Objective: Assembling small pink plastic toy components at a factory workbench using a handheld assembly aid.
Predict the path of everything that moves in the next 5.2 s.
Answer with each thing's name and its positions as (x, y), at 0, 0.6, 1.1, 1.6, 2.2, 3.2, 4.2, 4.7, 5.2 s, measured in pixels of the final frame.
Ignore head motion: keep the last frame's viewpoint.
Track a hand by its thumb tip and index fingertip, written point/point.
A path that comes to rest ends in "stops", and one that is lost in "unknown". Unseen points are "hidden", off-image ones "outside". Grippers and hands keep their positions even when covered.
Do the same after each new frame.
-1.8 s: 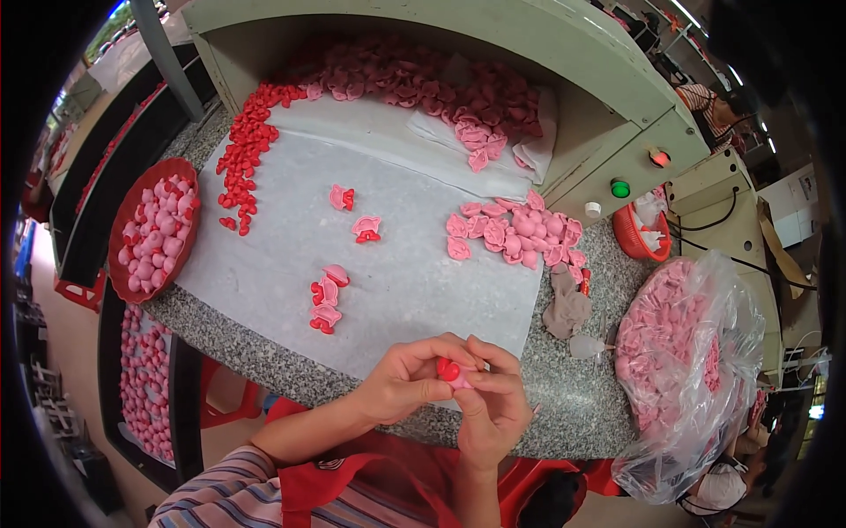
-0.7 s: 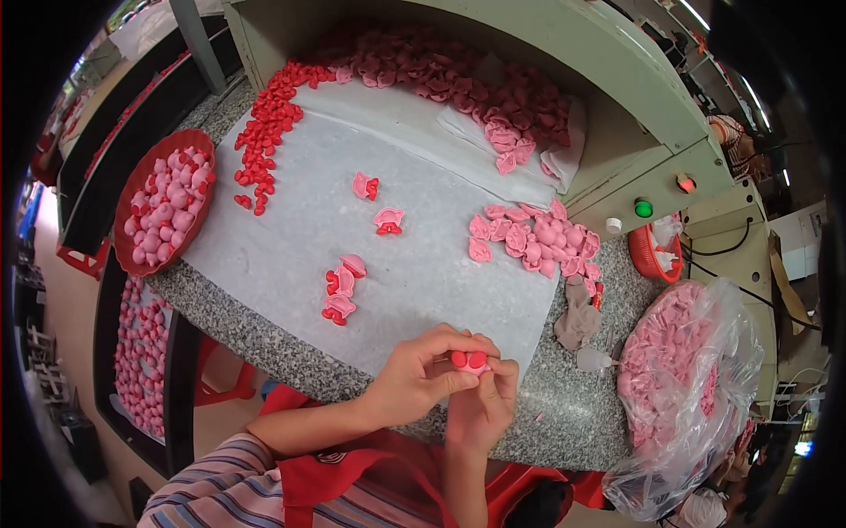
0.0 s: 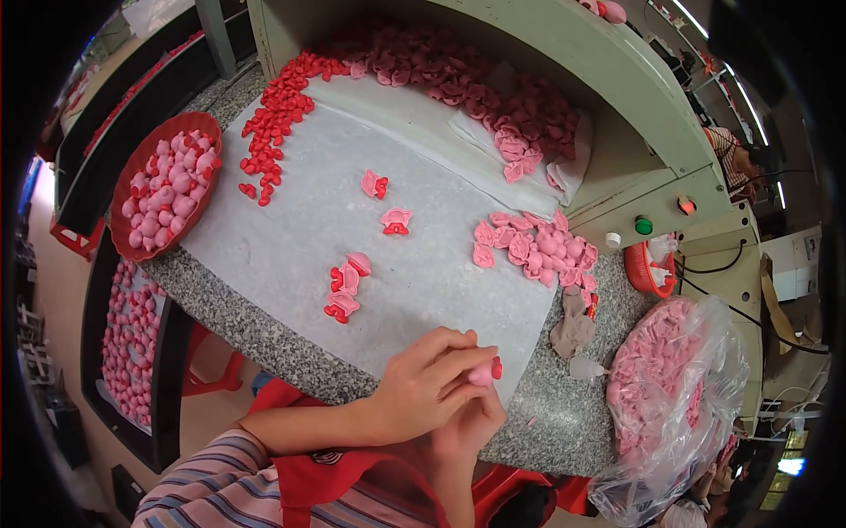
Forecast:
assembled pink toy with red feet: (485, 372) (480, 377) (470, 373) (478, 375) (474, 371) (471, 359) hidden hidden hidden
left hand: (479, 382)/(490, 352) (462, 374)/(480, 360) (457, 385)/(479, 351) (457, 380)/(475, 364) (455, 375)/(469, 361) (453, 362)/(477, 338) (284, 218)/(288, 182) (328, 243)/(337, 209) (385, 214)/(398, 198)
right hand: (481, 376)/(473, 340) (462, 388)/(493, 358) (451, 389)/(487, 359) (477, 389)/(493, 360) (475, 386)/(491, 362) (457, 367)/(483, 353) outside unknown

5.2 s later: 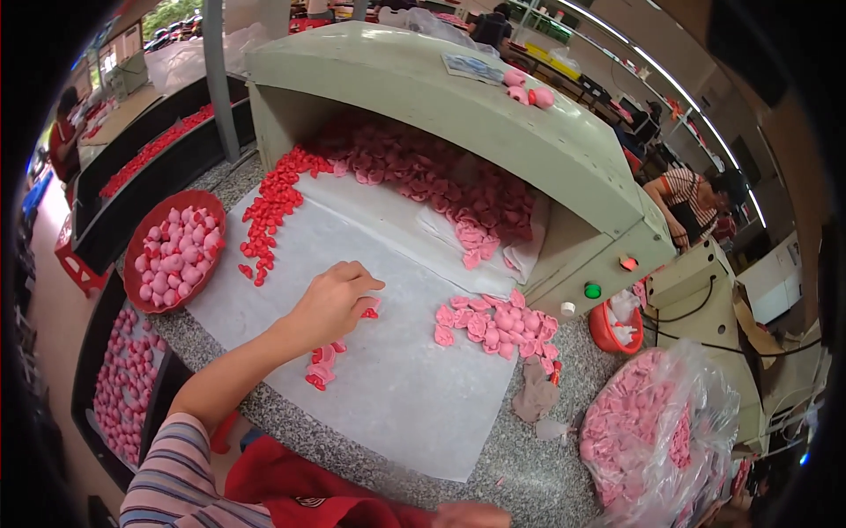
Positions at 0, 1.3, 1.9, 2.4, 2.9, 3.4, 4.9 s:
pink toy half with red feet: (369, 310) (440, 427) (462, 424) (457, 393) (452, 384) (455, 393) (454, 399)
translucent glue squeeze bottle: (551, 429) (551, 429) (551, 429) (560, 429) (467, 460) (461, 460) (470, 461)
left hand: (363, 301)/(374, 287) (445, 411)/(450, 412) (452, 412)/(471, 410) (437, 384)/(464, 370) (428, 361)/(457, 360) (431, 372)/(461, 372) (432, 378)/(459, 377)
right hand: (445, 523)/outside (442, 431)/(453, 423) (465, 428)/(480, 421) (543, 431)/(559, 428) (453, 449)/(481, 434) (451, 447)/(470, 433) (459, 450)/(475, 436)

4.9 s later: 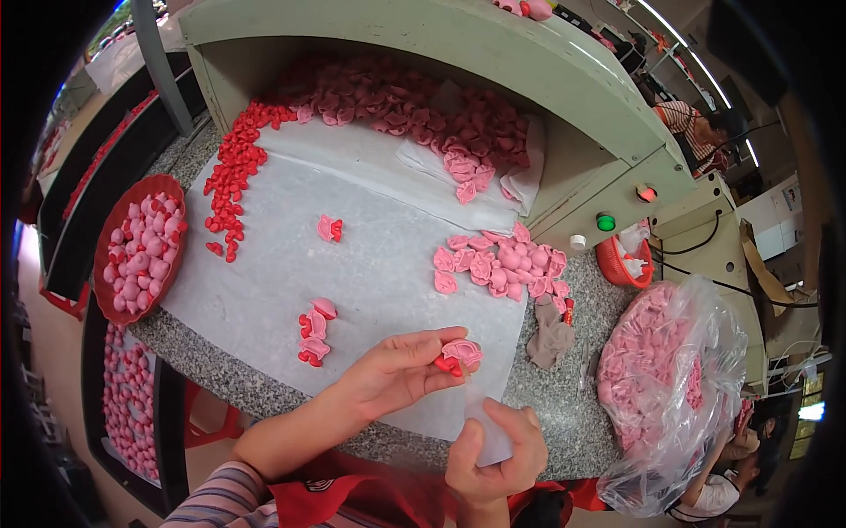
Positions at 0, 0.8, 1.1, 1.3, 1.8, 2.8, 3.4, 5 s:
pink toy half with red feet: (459, 356) (452, 354) (452, 352) (452, 351) (450, 349) (446, 344) (445, 340) hidden
translucent glue squeeze bottle: (486, 433) (502, 431) (505, 429) (508, 433) (506, 432) (484, 430) (487, 428) (481, 434)
right hand: (473, 422)/(490, 405) (490, 416)/(511, 403) (493, 419)/(510, 402) (495, 421)/(514, 404) (492, 417)/(514, 403) (473, 416)/(491, 405) (475, 417)/(494, 404) (467, 421)/(487, 407)

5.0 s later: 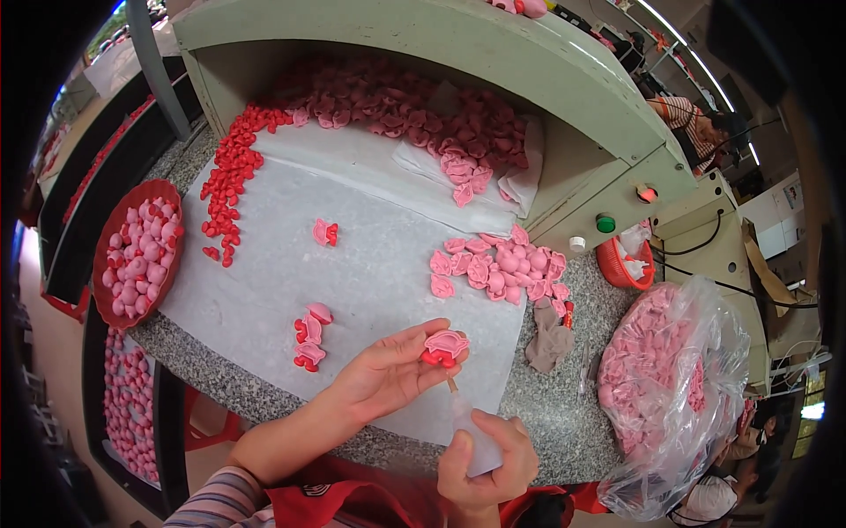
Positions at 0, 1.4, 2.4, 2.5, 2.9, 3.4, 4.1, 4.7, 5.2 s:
pink toy half with red feet: hidden (445, 350) (441, 344) (440, 343) (439, 341) (424, 338) (417, 335) (431, 331) (454, 363)
translucent glue squeeze bottle: (476, 442) (465, 434) (466, 435) (463, 434) (515, 405) (579, 373) stops
pink domed half shell: hidden hidden hidden hidden hidden hidden (562, 289) (457, 363) (464, 378)
grey-brown rag: (549, 339) (549, 339) (549, 339) (549, 339) (549, 339) (549, 339) (571, 362) (557, 360) (557, 360)
right hand: (462, 429)/(481, 415) (452, 422)/(471, 407) (453, 428)/(469, 410) (448, 422)/(468, 405) (500, 400)/(524, 381) (568, 388)/(591, 382) (550, 311)/(557, 301) (474, 369)/(482, 355) (459, 387)/(478, 370)

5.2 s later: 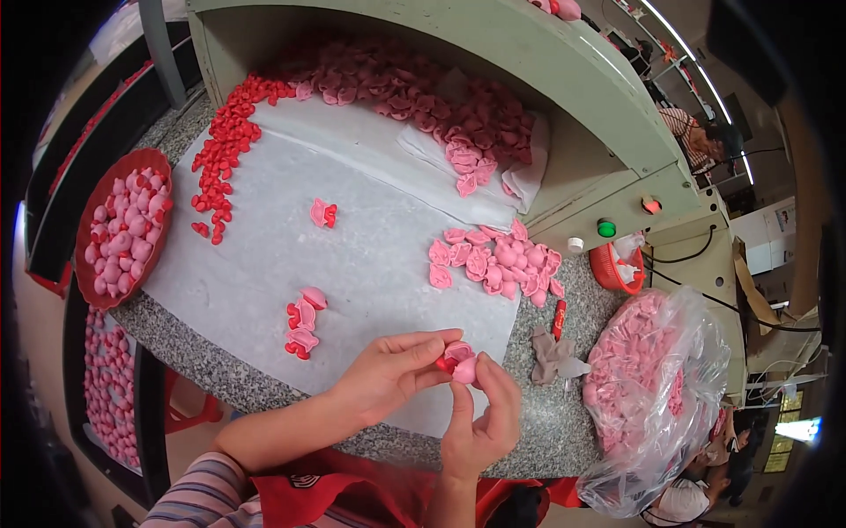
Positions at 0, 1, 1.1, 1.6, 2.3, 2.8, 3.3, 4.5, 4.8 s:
pink toy half with red feet: (455, 355) (465, 373) (467, 376) (462, 384) (458, 383) (460, 386) (460, 385) (455, 363) (451, 355)
pink domed half shell: (464, 371) (473, 372) (475, 375) (469, 382) (464, 382) (465, 386) (464, 385) (453, 362) (444, 350)
left hand: (433, 339)/(456, 333) (456, 388)/(476, 352) (457, 396)/(477, 353) (456, 398)/(474, 363) (450, 393)/(467, 365) (450, 396)/(471, 371) (450, 391)/(471, 368) (449, 372)/(461, 348) (431, 355)/(457, 342)
right hand: (457, 380)/(479, 363) (464, 387)/(483, 375) (464, 389)/(483, 379) (459, 394)/(476, 391) (454, 393)/(470, 392) (452, 399)/(478, 372) (452, 398)/(475, 375) (442, 378)/(466, 353) (441, 373)/(471, 356)

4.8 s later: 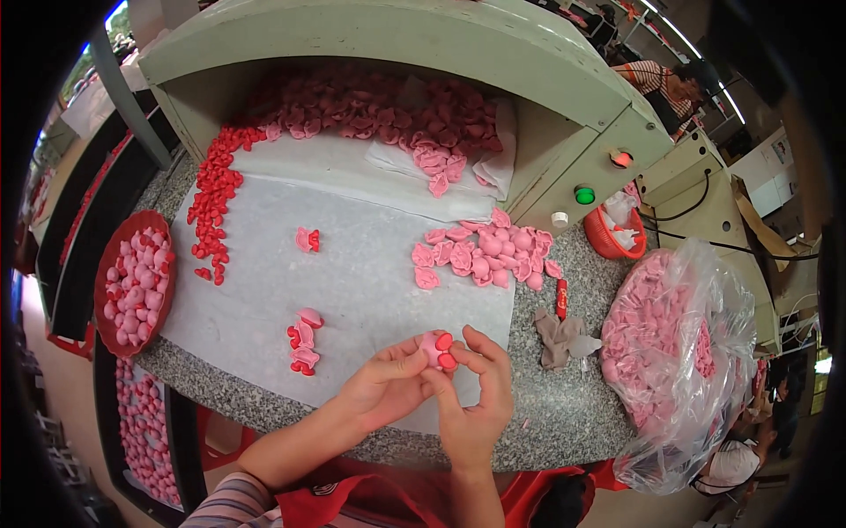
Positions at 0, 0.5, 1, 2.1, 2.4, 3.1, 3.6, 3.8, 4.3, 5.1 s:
pink toy half with red feet: (439, 351) (441, 366) (438, 362) (432, 361) (411, 341) (419, 345) (424, 367) (423, 367) (415, 357) (412, 345)
pink domed half shell: (431, 347) (430, 363) (427, 358) (423, 363) (407, 348) (413, 351) (420, 374) (419, 374) (418, 366) (414, 352)
left hand: (417, 354)/(445, 338) (429, 375)/(446, 349) (426, 366)/(448, 348) (417, 362)/(442, 348) (387, 342)/(425, 330) (413, 363)/(425, 334) (421, 390)/(436, 356) (418, 388)/(435, 357) (399, 368)/(421, 354) (385, 345)/(426, 333)
right hand: (432, 371)/(458, 349) (441, 380)/(455, 361) (431, 383)/(453, 354) (387, 363)/(423, 322) (407, 371)/(439, 361) (425, 363)/(442, 359) (432, 385)/(453, 379) (429, 385)/(450, 379) (414, 380)/(437, 371) (408, 366)/(430, 361)

